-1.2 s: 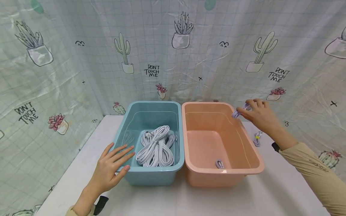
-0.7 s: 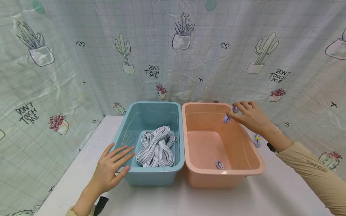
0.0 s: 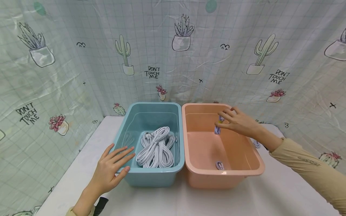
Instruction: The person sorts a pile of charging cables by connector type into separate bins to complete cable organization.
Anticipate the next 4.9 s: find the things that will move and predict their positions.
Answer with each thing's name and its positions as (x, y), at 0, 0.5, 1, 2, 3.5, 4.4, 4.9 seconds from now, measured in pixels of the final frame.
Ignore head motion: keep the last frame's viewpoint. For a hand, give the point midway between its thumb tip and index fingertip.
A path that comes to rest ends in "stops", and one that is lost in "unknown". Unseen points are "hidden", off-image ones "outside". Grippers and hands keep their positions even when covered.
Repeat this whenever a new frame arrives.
small coiled lavender cable with yellow tie: (219, 125) (215, 129) (191, 138) stops
right hand: (223, 123) (219, 127) (221, 127) (246, 125) (258, 132) (256, 140) (256, 142)

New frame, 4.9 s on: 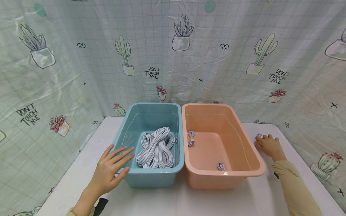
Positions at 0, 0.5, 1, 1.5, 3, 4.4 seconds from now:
small coiled lavender cable with yellow tie: (258, 139) (258, 139) (259, 139) (259, 134) (244, 111) (225, 114)
right hand: (256, 142) (258, 143) (260, 143) (262, 137) (248, 116) (227, 118)

